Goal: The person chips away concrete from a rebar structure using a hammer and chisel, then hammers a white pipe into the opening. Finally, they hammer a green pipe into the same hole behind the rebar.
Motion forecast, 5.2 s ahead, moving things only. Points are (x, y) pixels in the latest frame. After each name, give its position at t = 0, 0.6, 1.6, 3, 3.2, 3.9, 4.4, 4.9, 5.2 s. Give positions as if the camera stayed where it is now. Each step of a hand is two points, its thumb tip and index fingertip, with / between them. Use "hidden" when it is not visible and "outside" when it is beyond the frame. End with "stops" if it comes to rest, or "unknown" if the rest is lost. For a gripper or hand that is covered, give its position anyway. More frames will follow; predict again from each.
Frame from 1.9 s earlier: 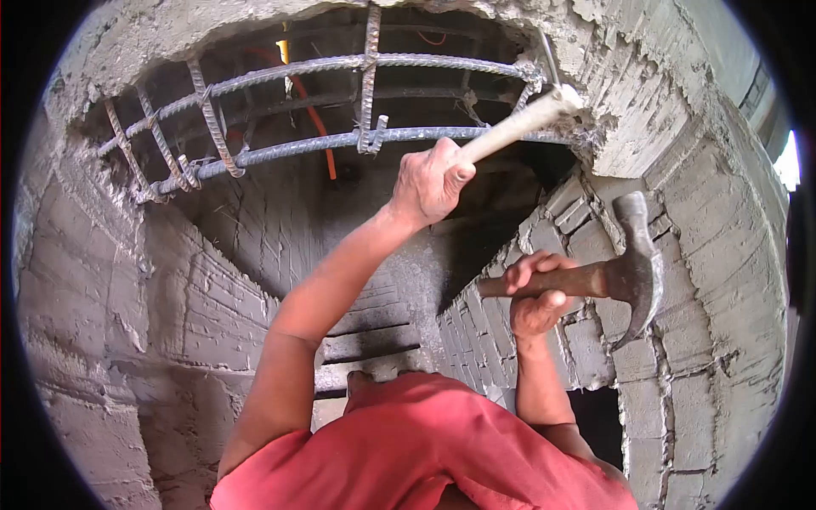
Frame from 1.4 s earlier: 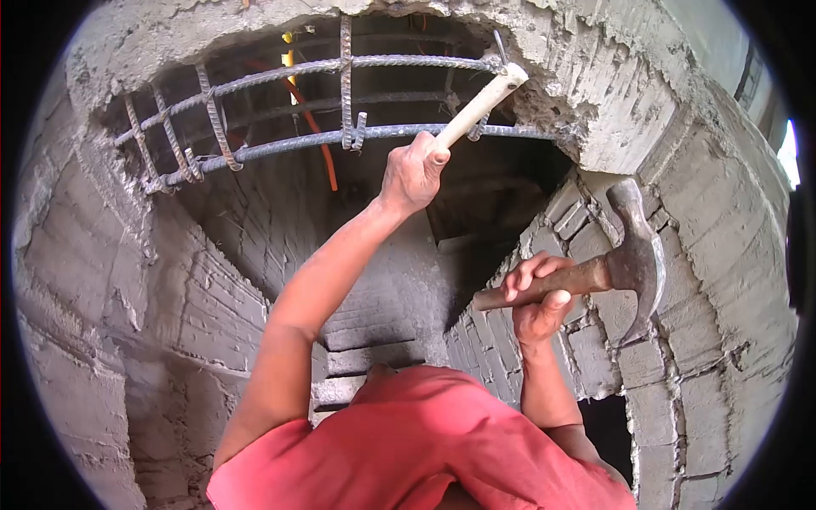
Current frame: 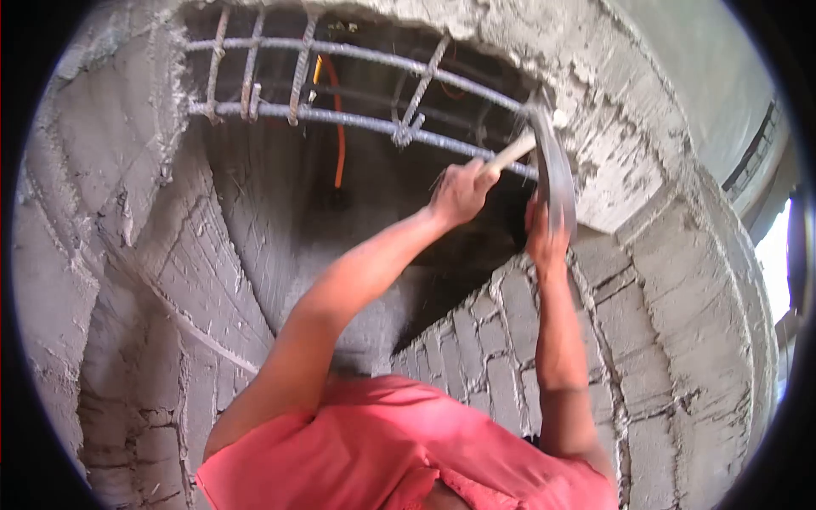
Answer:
claw hammer with wooden handle: (548, 185) (592, 284) (567, 178) (652, 265) (581, 171) (626, 341) (565, 156) (577, 164) (595, 203)
chisel with white pipe handle: (515, 150) (513, 138) (512, 136) (518, 130) (518, 129) (512, 128) (508, 126) stops
left hand: (498, 170)/(479, 174) (487, 163)/(470, 171) (495, 167)/(482, 179) (495, 153)/(482, 171) (496, 157)/(485, 170) (492, 152)/(479, 170) (488, 151)/(474, 169) stops
right hand: (538, 199)/(533, 209) (561, 224)/(556, 233) (560, 209)/(558, 223) (627, 254)/(597, 220) (554, 216)/(556, 211) (581, 265)/(573, 241) (549, 201)/(542, 216) (563, 195)/(553, 198) (565, 213)/(554, 209)

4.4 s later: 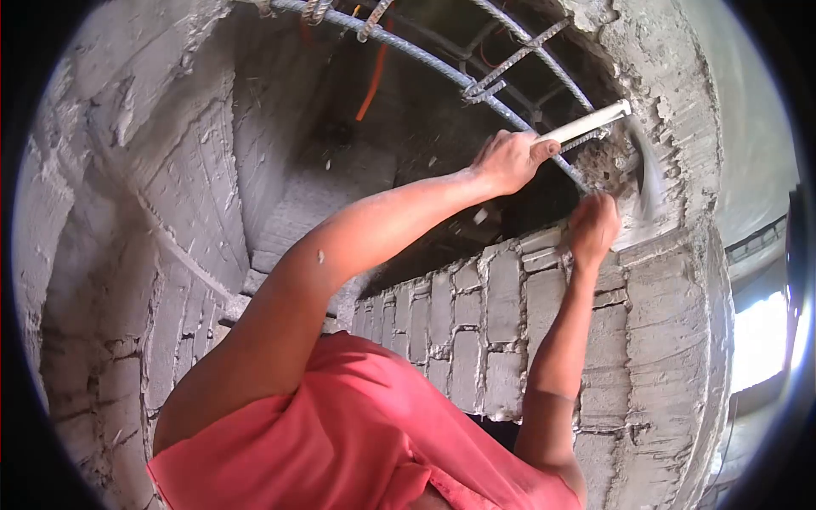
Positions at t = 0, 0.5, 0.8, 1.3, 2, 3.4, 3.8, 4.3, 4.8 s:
claw hammer with wooden handle: (627, 178) (635, 190) (642, 233) (606, 174) (643, 345) (605, 173) (645, 223) (677, 206) (623, 194)
left hand: (557, 142)/(530, 152) (556, 139)/(529, 147) (556, 137)/(532, 147) (555, 136)/(526, 146) (550, 136)/(520, 145) (536, 144)/(504, 152) (536, 137)/(505, 148) (547, 159)/(527, 171) (534, 146)/(516, 148)
right hand: (601, 213)/(585, 223) (615, 213)/(599, 210) (617, 232)/(601, 222) (592, 190)/(579, 203) (629, 294)/(622, 246) (592, 201)/(585, 200) (619, 210)/(596, 208) (664, 225)/(634, 193) (597, 202)/(583, 200)

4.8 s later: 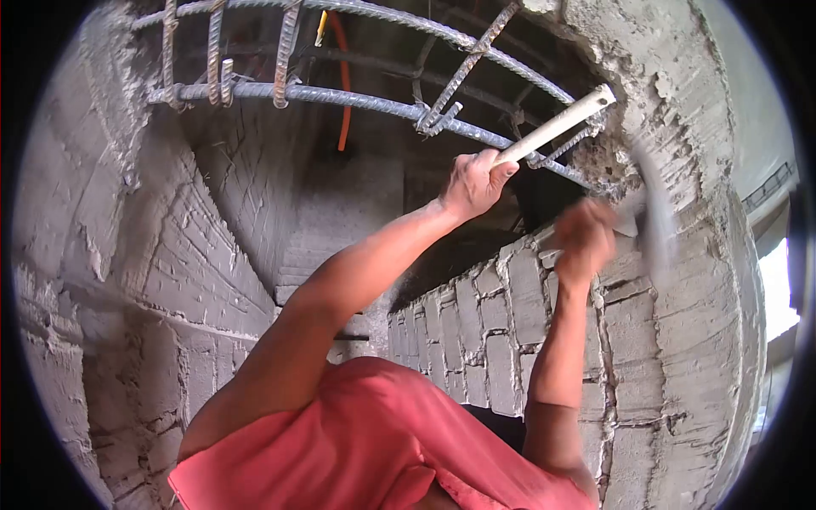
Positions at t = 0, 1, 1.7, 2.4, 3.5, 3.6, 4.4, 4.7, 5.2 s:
claw hammer with wooden handle: (627, 210) (573, 402) (461, 390) (481, 378) (440, 316) (445, 310) (505, 255) (515, 244) (533, 192)
chisel with white pipe handle: (553, 127) (553, 195) (388, 207) (463, 163) (508, 89) (507, 85) (526, 91) (528, 91) (541, 92)
left hand: (516, 163)/(498, 166) (489, 212)/(472, 192) (387, 220)/(375, 214) (454, 196)/(455, 199) (471, 122)/(462, 134) (470, 119)/(459, 131) (494, 123)/(487, 125) (492, 119)/(490, 114) (499, 129)/(504, 120)
right hand: (596, 230)/(581, 222) (550, 404)/(543, 351) (452, 399)/(453, 413) (470, 375)/(468, 384) (426, 319)/(420, 323) (430, 313)/(424, 316) (482, 252)/(487, 250) (497, 230)/(501, 228) (522, 196)/(536, 194)

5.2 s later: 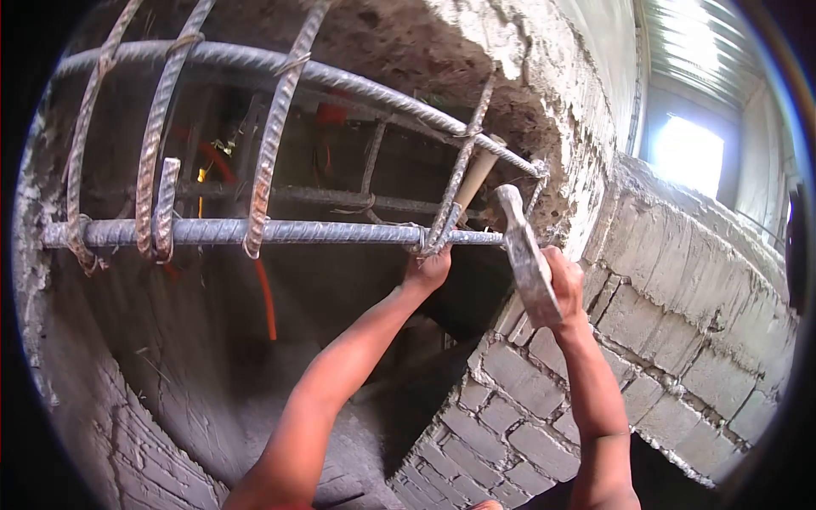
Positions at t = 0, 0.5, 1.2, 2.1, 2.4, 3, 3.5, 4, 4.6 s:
claw hammer with wooden handle: (533, 261) (521, 257) (526, 261) (533, 257) (545, 287) (537, 283) (576, 249) (562, 198) (599, 259)
chisel with white pipe handle: (473, 180) (467, 219) (465, 188) (465, 186) (466, 186) (472, 184) (481, 183) (478, 183) (473, 180)
left hand: (451, 235)/(449, 225) (465, 233)/(462, 221) (455, 234)/(450, 223) (453, 233)/(450, 226) (451, 231)/(452, 231) (456, 234)/(453, 229) (468, 232)/(456, 236) (468, 233)/(455, 234) (451, 225)/(449, 226)
right hand: (527, 271)/(536, 261) (524, 271)/(551, 243) (533, 270)/(557, 240) (535, 264)/(557, 240) (539, 270)/(559, 243) (537, 280)/(555, 246) (560, 246)/(564, 225) (560, 218)/(562, 212) (567, 222)/(566, 203)

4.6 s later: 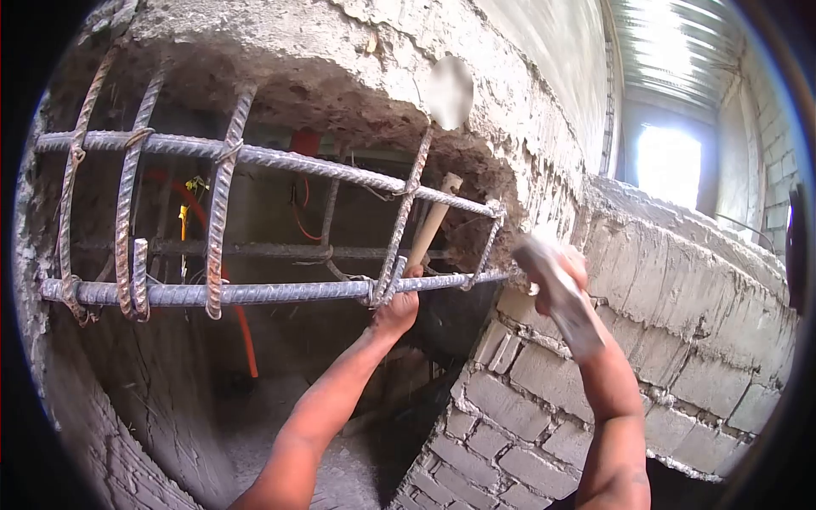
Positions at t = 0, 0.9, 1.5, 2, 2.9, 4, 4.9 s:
claw hammer with wooden handle: (558, 293) (548, 325) (486, 413) (488, 404) (451, 358) (433, 449) (610, 306)
chisel with white pipe handle: (432, 222) (415, 242) (413, 272) (418, 278) (415, 273) (396, 315) (532, 236)
left hand: (413, 268)/(411, 268) (402, 290)/(401, 314) (389, 319)/(401, 337) (396, 313)/(395, 333) (393, 308)/(393, 328) (373, 342)/(379, 373) (506, 267)/(501, 299)
right hand: (523, 260)/(523, 241) (537, 347)/(520, 337) (483, 429)/(462, 422) (484, 418)/(462, 405) (436, 369)/(425, 369) (423, 467)/(414, 463) (624, 309)/(590, 295)

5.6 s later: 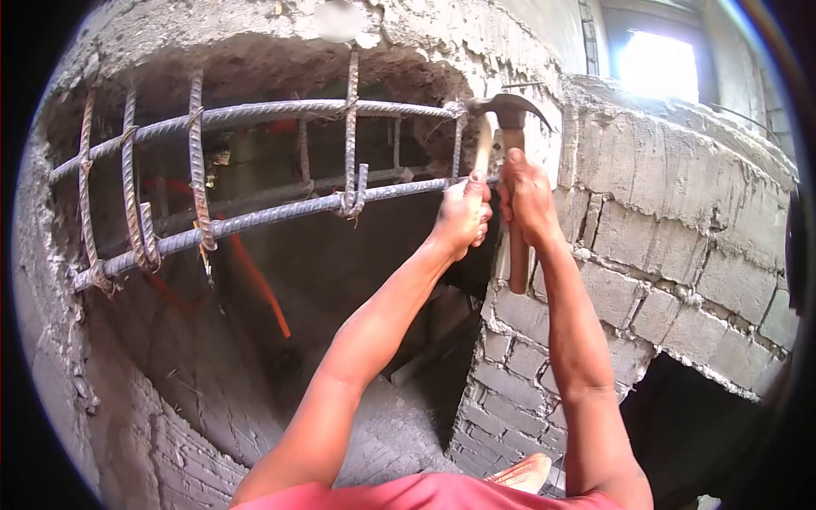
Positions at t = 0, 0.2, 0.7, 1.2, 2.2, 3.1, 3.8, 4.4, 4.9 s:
claw hammer with wooden handle: (514, 153) (571, 229) (508, 357) (488, 390) (499, 347) (516, 224) (508, 206) (500, 197) (458, 140)
chisel with white pipe handle: (483, 147) (472, 189) (377, 236) (393, 239) (382, 147) (402, 151) stops
left hand: (478, 169)/(485, 198) (447, 237)/(458, 253) (362, 271)/(361, 277) (375, 266)/(364, 264) (380, 195)/(383, 201) (397, 195)/(387, 187) (390, 193)/(384, 191) (389, 194)/(388, 189) (395, 191)/(390, 196)
right hand: (527, 149)/(512, 178) (573, 230)/(547, 239) (511, 358)/(497, 370) (488, 385)/(480, 399) (492, 364)/(473, 354) (500, 252)/(482, 235) (487, 234)/(475, 224) (480, 225)/(468, 215) (452, 168)/(451, 154)

